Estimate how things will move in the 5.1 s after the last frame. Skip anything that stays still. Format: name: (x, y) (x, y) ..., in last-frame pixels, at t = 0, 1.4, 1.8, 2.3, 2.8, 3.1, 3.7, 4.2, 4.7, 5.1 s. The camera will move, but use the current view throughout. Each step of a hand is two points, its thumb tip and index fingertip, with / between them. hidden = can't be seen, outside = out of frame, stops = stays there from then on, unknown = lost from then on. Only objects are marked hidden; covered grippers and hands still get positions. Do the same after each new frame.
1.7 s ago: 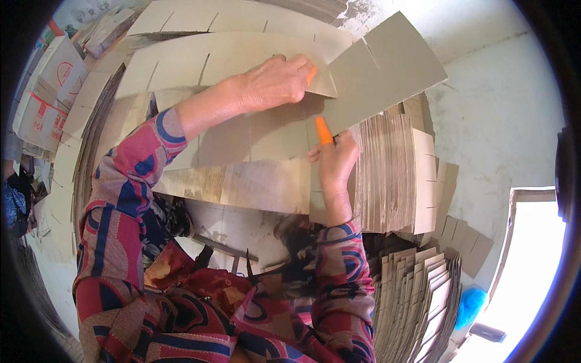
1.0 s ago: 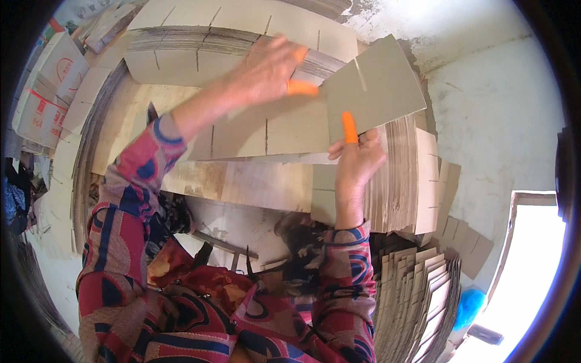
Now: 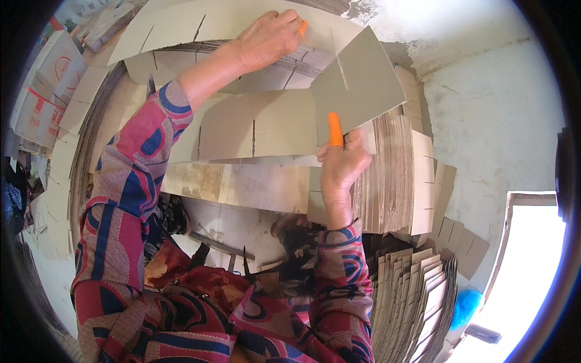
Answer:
short slotted cardboard strip: (345, 95) (282, 157) stops
long slotted cardboard strip: (250, 162) (192, 178) (192, 178) (192, 178) (194, 182) (193, 180) (193, 184) (189, 181) (184, 180) (182, 182)
long slotted cardboard strip: (243, 126) (182, 144) stops
long slotted cardboard strip: (227, 20) (177, 112) stops
short slotted cardboard strip: hidden (333, 161) (341, 160) (351, 153) (284, 145) (257, 146) (246, 148) (236, 152) (227, 150) (224, 153)
left hand: (283, 41)/(302, 26) (172, 101)/(170, 77) (182, 159)/(176, 126) (189, 166)/(187, 142) (191, 172)/(193, 163) (195, 175)/(194, 166) (195, 173)/(195, 166) (197, 173)/(195, 166) (195, 170)/(195, 166) (189, 169)/(194, 166)
right hand: (332, 134)/(336, 129) (351, 147)/(360, 148) (348, 184)/(366, 182) (361, 182)/(373, 184) (311, 190)/(334, 178) (282, 186)/(307, 201) (274, 180)/(287, 167) (268, 174)/(274, 152) (250, 171)/(253, 145) (246, 167)/(250, 148)

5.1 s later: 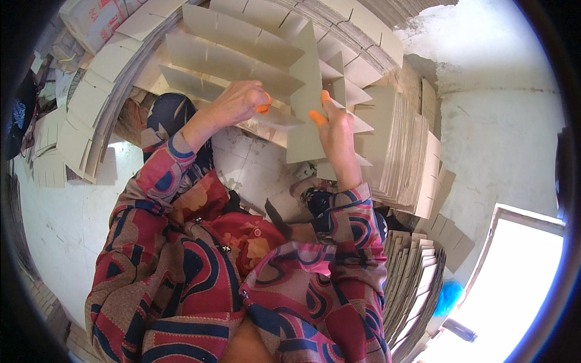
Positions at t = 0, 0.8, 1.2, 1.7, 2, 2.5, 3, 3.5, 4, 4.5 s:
long slotted cardboard strip: (254, 111) (262, 110) (262, 110) (262, 110) (246, 105) (239, 102) (236, 99) (236, 95) (238, 97) (241, 100)
short slotted cardboard strip: hidden (373, 135) (372, 136) (416, 128) (356, 79) (285, 65) (276, 67) (265, 70) (259, 73) (255, 75)
left hand: (256, 105)/(261, 103) (265, 116)/(270, 99) (250, 104)/(252, 82) (235, 101)/(237, 81) (230, 97)/(234, 86) (235, 94)/(236, 89) (237, 94)/(238, 88) stops
right hand: (314, 113)/(322, 99) (374, 124)/(382, 121) (376, 153)/(389, 150) (409, 147)/(414, 153) (370, 107)/(394, 91) (296, 79)/(316, 53) (292, 79)/(306, 54) (282, 77)/(287, 64) (267, 82)/(275, 76) (266, 88)/(271, 83)

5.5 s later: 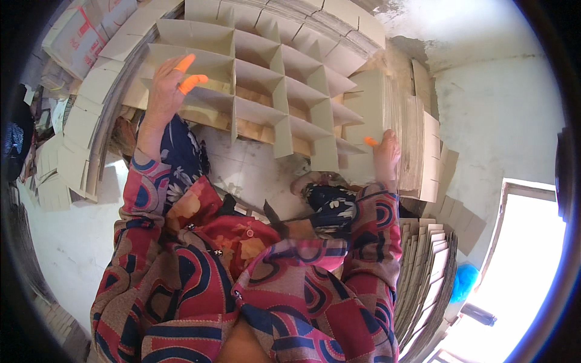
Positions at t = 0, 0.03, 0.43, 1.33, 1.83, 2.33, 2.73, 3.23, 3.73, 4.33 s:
long slotted cardboard strip: (247, 109) (247, 109) (247, 109) (212, 96) (197, 95) (195, 99) hidden hidden hidden hidden
short slotted cardboard strip: (368, 123) (367, 123) (373, 115) (206, 45) (179, 52) (177, 58) (180, 60) (180, 61) (181, 56) (179, 51)
left hand: (200, 79)/(198, 55) (195, 80)/(191, 58) (182, 82)/(177, 65) (181, 84)/(182, 74) (185, 83)/(185, 78) (187, 83)/(186, 77) (187, 83)/(187, 75) stops
right hand: (373, 138)/(386, 136) (374, 137)/(386, 136) (389, 130)/(392, 134) (250, 50)/(258, 30) (213, 46)/(223, 26) (209, 48)/(219, 37) (206, 53)/(212, 46) (206, 57)/(208, 55) (202, 64)/(203, 58) (197, 64)/(202, 59)

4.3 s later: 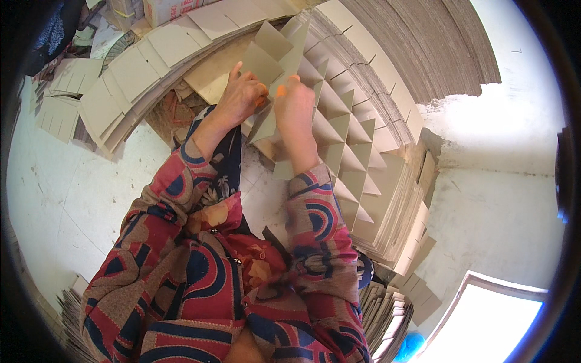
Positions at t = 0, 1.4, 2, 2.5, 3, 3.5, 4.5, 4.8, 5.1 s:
short slotted cardboard strip: (359, 162) (359, 162) (361, 170) (376, 188) hidden hidden hidden hidden hidden
long slotted cardboard strip: hidden hidden (276, 133) (293, 147) hidden hidden hidden hidden hidden
long slotted cardboard strip: (263, 64) (263, 64) (301, 108) (329, 132) hidden hidden hidden hidden hidden
long slotted cardboard strip: (275, 41) (275, 41) (308, 78) (335, 105) hidden hidden hidden hidden hidden
short slotted cardboard strip: (338, 132) (338, 132) (344, 143) (352, 162) hidden hidden hidden hidden hidden
short slotted cardboard strip: (319, 91) (319, 91) (313, 126) (324, 132) hidden hidden hidden hidden hidden
short slotted cardboard strip: (285, 77) (271, 86) (268, 92) (270, 83) hidden hidden hidden hidden hidden
cardboard divider grid: hidden hidden (308, 121) (323, 132) (324, 159) (361, 76) (312, 28) outside outside
left hand: (258, 99)/(264, 95) (256, 103)/(263, 99) (242, 111)/(278, 101) (239, 105)/(272, 92) (288, 101)/(311, 100) (358, 48)/(353, 40) (238, 45)/(237, 25) (168, 28)/(170, 8) (129, 13)/outside
right hand: (281, 91)/(287, 90) (271, 102)/(273, 100) (350, 145)/(361, 143) (352, 177)/(361, 174) (336, 210)/(335, 202) (385, 203)/(400, 196) (347, 197)/(355, 191) (375, 205)/(384, 197) (376, 205)/(396, 203)

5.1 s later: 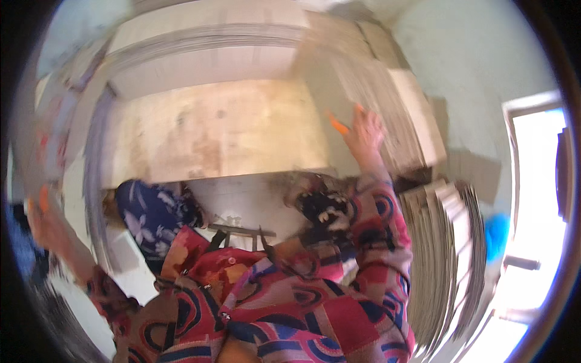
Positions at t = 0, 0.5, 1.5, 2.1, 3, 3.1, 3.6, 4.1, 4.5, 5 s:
cardboard divider grid: (32, 136) (59, 134) (79, 125) stops
short slotted cardboard strip: (331, 109) (347, 115) (418, 67) (348, 64) (352, 56) (354, 55) (356, 57) (342, 59) (335, 59) (337, 56)
long slotted cardboard strip: (248, 14) (248, 14) (248, 14) (203, 17) (200, 59) (201, 62) (196, 108) (227, 113) stops
long slotted cardboard strip: hidden hidden hidden hidden (205, 15) (205, 15) (205, 15) (204, 16) (202, 20) (209, 38)
left hand: (39, 201)/(34, 191) (61, 185)/(53, 174) (212, 40)/(196, 24) (239, 31)/(230, 30) (239, 68)/(251, 48) (240, 73)/(253, 53) (266, 126)/(269, 100) (241, 35)/(243, 25) (238, 32)/(244, 26) (249, 50)/(257, 39)
right hand: (340, 124)/(360, 105) (361, 126)/(377, 113) (391, 99)/(391, 100) (336, 84)/(333, 79) (326, 85)/(324, 86) (328, 86)/(323, 83) (322, 92)/(319, 92) (308, 92)/(307, 97) (303, 97)/(300, 97) (305, 111)/(301, 103)

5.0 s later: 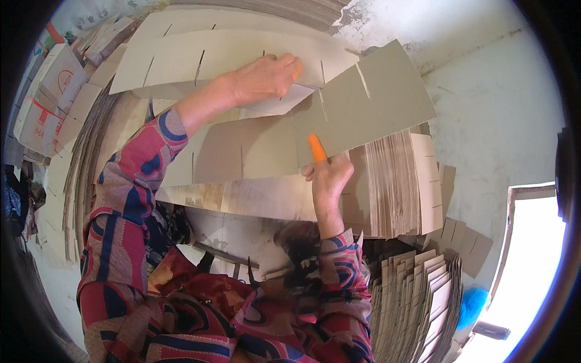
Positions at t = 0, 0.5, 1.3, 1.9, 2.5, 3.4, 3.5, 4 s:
short slotted cardboard strip: (361, 107) (352, 108) (341, 118) (343, 120) (344, 119) (347, 110) (345, 109) (289, 141)
long slotted cardboard strip: (236, 150) (239, 158) (237, 175) (239, 182) (250, 182) (238, 191) (236, 189) (226, 181)
long slotted cardboard strip: (231, 59) (226, 86) (219, 119) (232, 157) (243, 147) (234, 174) (232, 194) (219, 163)
long slotted cardboard strip: (238, 18) (238, 18) (238, 18) (238, 18) (233, 41) (214, 108) (200, 128) (201, 139)
left hand: (272, 81)/(283, 70) (270, 115)/(272, 106) (262, 141)/(270, 129) (291, 122)/(286, 82) (269, 57)/(275, 52) (283, 123)/(296, 105) (280, 141)/(292, 122) (229, 135)/(231, 119)
right hand: (316, 161)/(314, 152) (332, 151)/(336, 137) (335, 151)/(337, 134) (338, 158)/(339, 137) (329, 150)/(333, 148) (330, 154)/(336, 147) (330, 155)/(334, 153) (281, 131)/(287, 123)

